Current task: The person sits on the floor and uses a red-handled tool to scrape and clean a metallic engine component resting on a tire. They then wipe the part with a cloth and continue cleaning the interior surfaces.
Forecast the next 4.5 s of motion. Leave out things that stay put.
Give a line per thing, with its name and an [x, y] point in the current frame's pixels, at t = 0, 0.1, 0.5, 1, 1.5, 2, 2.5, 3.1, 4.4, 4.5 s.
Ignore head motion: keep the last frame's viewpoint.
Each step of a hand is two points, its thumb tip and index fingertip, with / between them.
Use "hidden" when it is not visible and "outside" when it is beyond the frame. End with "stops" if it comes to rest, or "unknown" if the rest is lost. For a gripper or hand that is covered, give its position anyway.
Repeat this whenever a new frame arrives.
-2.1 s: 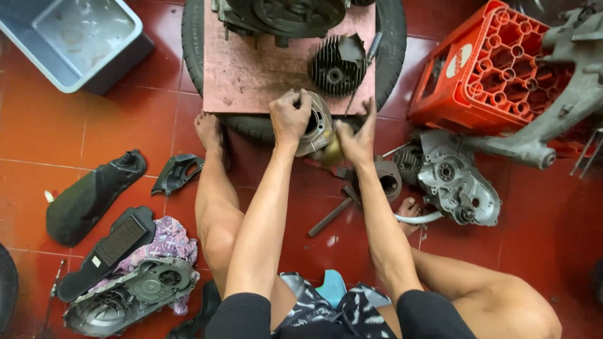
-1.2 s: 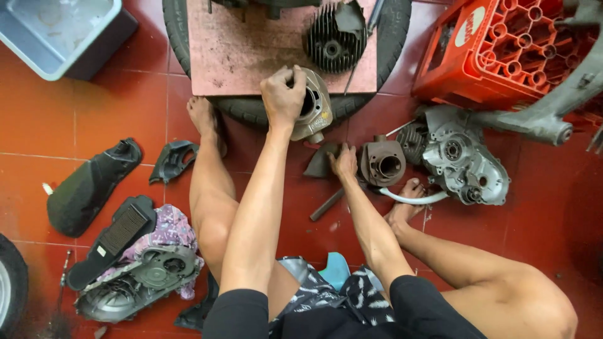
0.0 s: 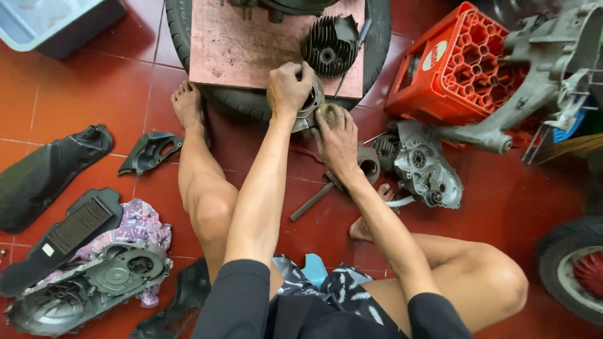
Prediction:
silver metal engine cylinder block: [303, 102] [299, 107] [295, 105] [300, 114] [301, 106] [298, 109] [298, 108] stops
olive-yellow piece of sandpaper: [331, 117] [328, 117] [329, 116] [325, 109] [325, 109] [323, 103] [319, 116] [319, 114] [318, 114] [323, 98]
left hand: [304, 65]/[302, 77] [318, 77]/[309, 89] [312, 89]/[305, 85] [298, 83]/[294, 90] [295, 74]/[293, 85] [292, 80]/[291, 91] [293, 77]/[291, 91] [295, 76]/[293, 88] [294, 77]/[296, 88] [294, 77]/[292, 92]
right hand: [315, 131]/[317, 109] [313, 128]/[318, 115] [315, 119]/[332, 103] [314, 105]/[331, 89] [311, 107]/[339, 98] [310, 97]/[338, 88] [307, 114]/[327, 106] [306, 115]/[326, 108] [309, 109]/[326, 100] [312, 92]/[330, 81]

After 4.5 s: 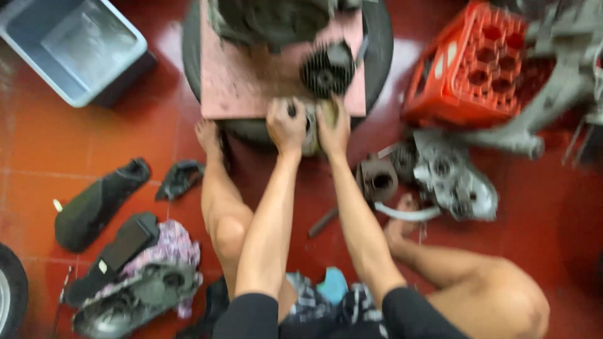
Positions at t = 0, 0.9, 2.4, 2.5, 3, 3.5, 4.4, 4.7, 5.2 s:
olive-yellow piece of sandpaper: [327, 115] [325, 129] [326, 139] [328, 125] [330, 129] [327, 121] [327, 137] [327, 141] [329, 119]
right hand: [316, 110]/[333, 97] [317, 125]/[331, 113] [317, 134]/[336, 123] [316, 121]/[341, 107] [318, 124]/[339, 112] [318, 113]/[340, 97] [315, 131]/[335, 120] [317, 137]/[335, 129] [318, 110]/[340, 99]

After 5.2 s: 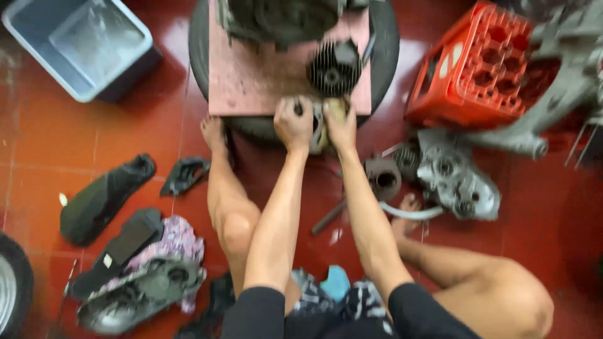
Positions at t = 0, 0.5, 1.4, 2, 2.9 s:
olive-yellow piece of sandpaper: [334, 113] [330, 130] [332, 119] [330, 112] [321, 131]
right hand: [323, 104]/[345, 94] [320, 126]/[339, 117] [321, 115]/[341, 106] [319, 104]/[340, 94] [311, 126]/[327, 117]

